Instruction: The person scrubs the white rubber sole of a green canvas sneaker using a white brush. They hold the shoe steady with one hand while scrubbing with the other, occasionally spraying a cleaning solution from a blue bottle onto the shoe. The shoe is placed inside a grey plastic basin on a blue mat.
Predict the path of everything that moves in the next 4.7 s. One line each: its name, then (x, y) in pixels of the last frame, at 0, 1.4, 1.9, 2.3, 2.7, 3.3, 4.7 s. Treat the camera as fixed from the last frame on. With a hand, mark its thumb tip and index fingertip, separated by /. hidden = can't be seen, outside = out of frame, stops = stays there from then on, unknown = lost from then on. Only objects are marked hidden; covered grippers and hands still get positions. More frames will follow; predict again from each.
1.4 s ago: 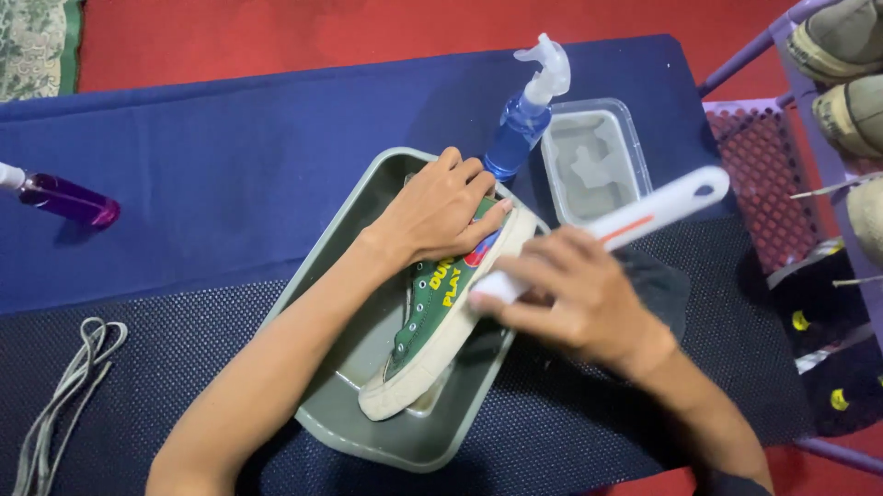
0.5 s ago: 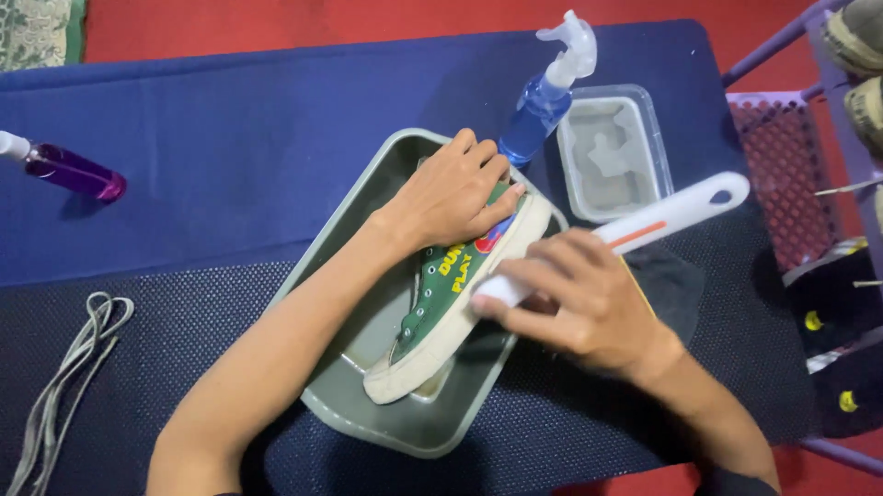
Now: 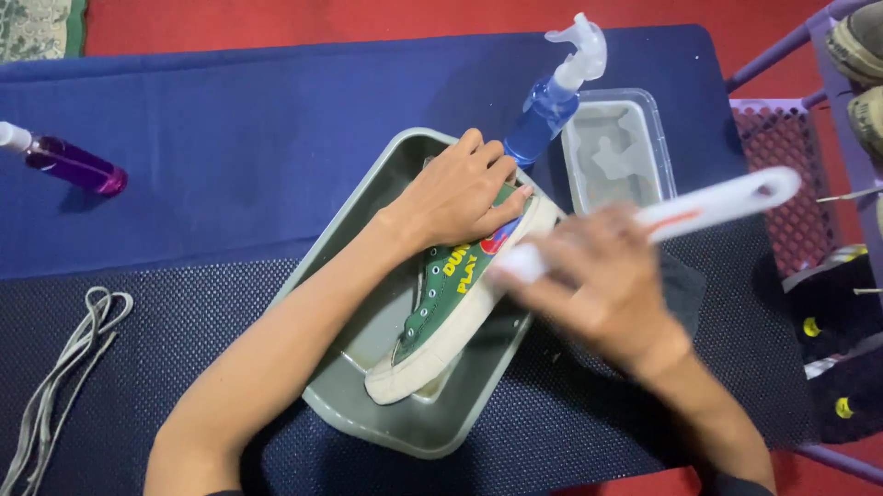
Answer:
white scrub brush with orange stripe: (646, 223) (551, 276) (555, 263) (522, 317) (537, 288) (508, 295) (513, 308)
right hand: (513, 270)/(493, 273) (452, 348)/(425, 357) (470, 322)/(435, 330) (421, 401)/(400, 404) (439, 351)/(408, 355) (421, 378)/(388, 376) (411, 396)/(391, 390)

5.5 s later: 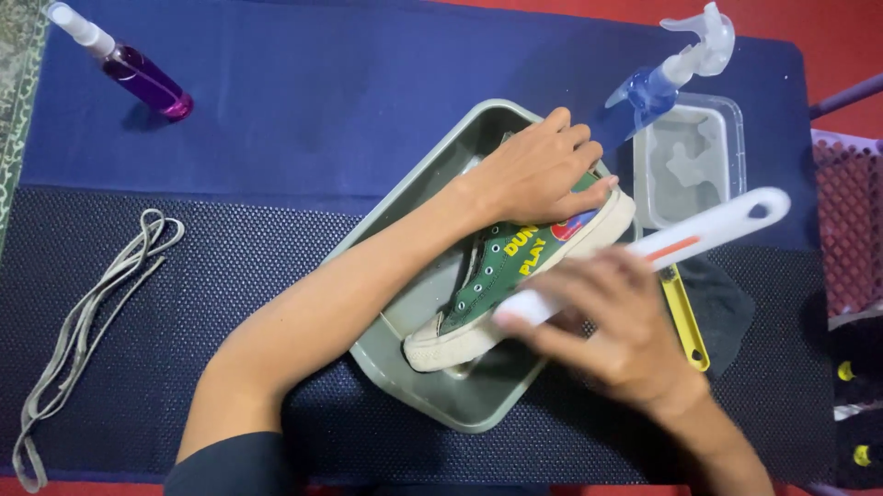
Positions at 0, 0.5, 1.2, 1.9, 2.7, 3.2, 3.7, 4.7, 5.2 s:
white scrub brush with orange stripe: (640, 256) (646, 261) (610, 292) (652, 262) (630, 278) (625, 283) (688, 237) (642, 264) (728, 218)
right hand: (530, 314)/(506, 316) (537, 322)/(506, 324) (513, 352)/(483, 345) (547, 317)/(508, 321) (522, 346)/(492, 344) (514, 355)/(492, 353) (590, 285)/(543, 288) (538, 340)/(508, 340) (615, 259)/(575, 265)

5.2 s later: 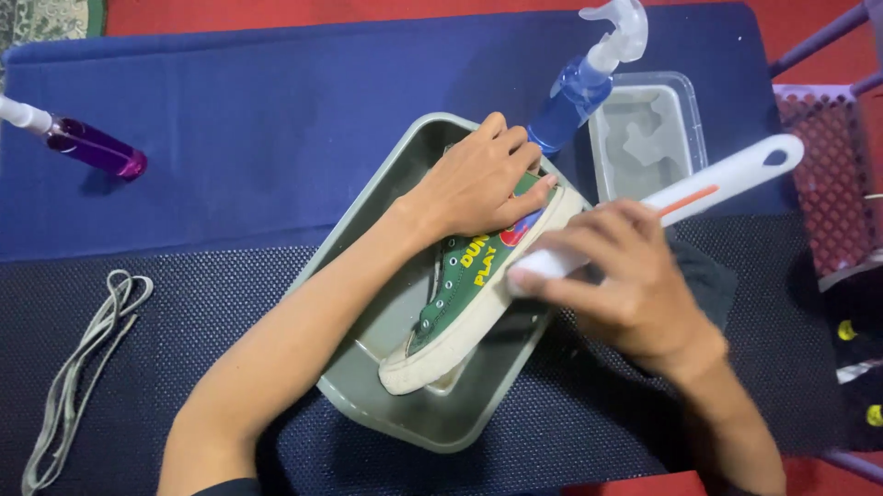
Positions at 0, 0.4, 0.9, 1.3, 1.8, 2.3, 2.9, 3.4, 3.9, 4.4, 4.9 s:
white scrub brush with orange stripe: (655, 209) (634, 229) (684, 183) (632, 220) (682, 175) (693, 167) (700, 167) (676, 199) (695, 168) (659, 215) (682, 219)
right hand: (553, 265)/(515, 276) (528, 307)/(497, 307) (569, 230)/(538, 245) (525, 298)/(495, 302) (573, 230)/(547, 248) (575, 222)/(555, 243) (596, 210)/(555, 237) (557, 265)/(520, 271) (622, 208)/(571, 205) (548, 280)/(515, 284) (543, 272)/(516, 273)

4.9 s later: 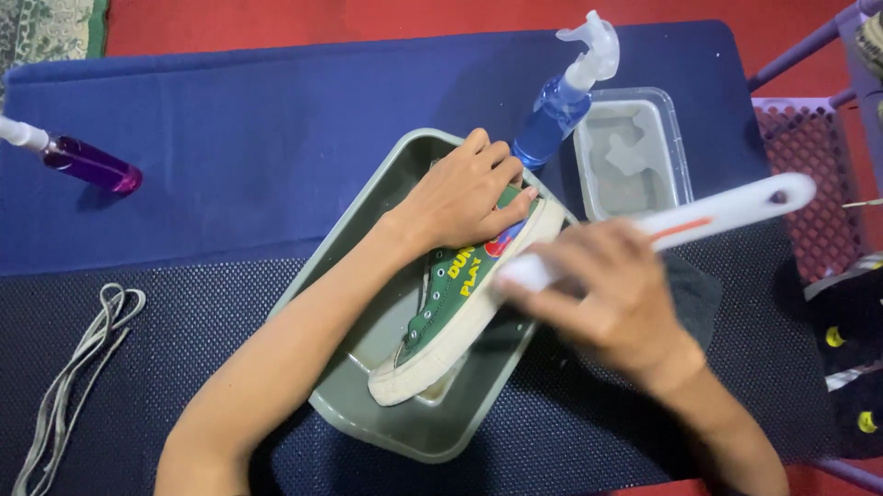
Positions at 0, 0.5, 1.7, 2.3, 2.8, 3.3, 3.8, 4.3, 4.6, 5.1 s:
white scrub brush with orange stripe: (654, 231) (681, 206) (655, 226) (640, 247) (696, 208) (631, 257) (693, 212) (635, 248) (631, 250) (683, 206)
right hand: (523, 284)/(498, 285) (575, 241)/(539, 227) (538, 275)/(519, 271) (548, 280)/(500, 296) (600, 237)/(557, 223) (533, 292)/(490, 305) (616, 241)/(556, 227) (531, 297)/(496, 292) (522, 294)/(490, 294) (615, 230)/(555, 214)

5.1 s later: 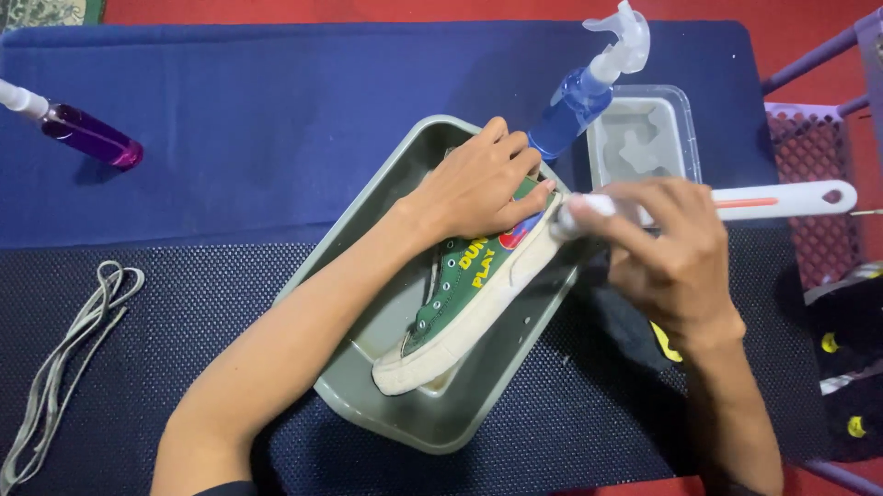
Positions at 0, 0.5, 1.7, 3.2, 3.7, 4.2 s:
white scrub brush with orange stripe: (708, 205) (691, 218) (697, 192) (647, 253) (616, 265) (611, 261)
right hand: (634, 226)/(575, 208) (567, 257)/(544, 251) (606, 234)/(563, 221) (525, 288)/(503, 290) (490, 324)/(471, 314) (496, 312)/(474, 308)

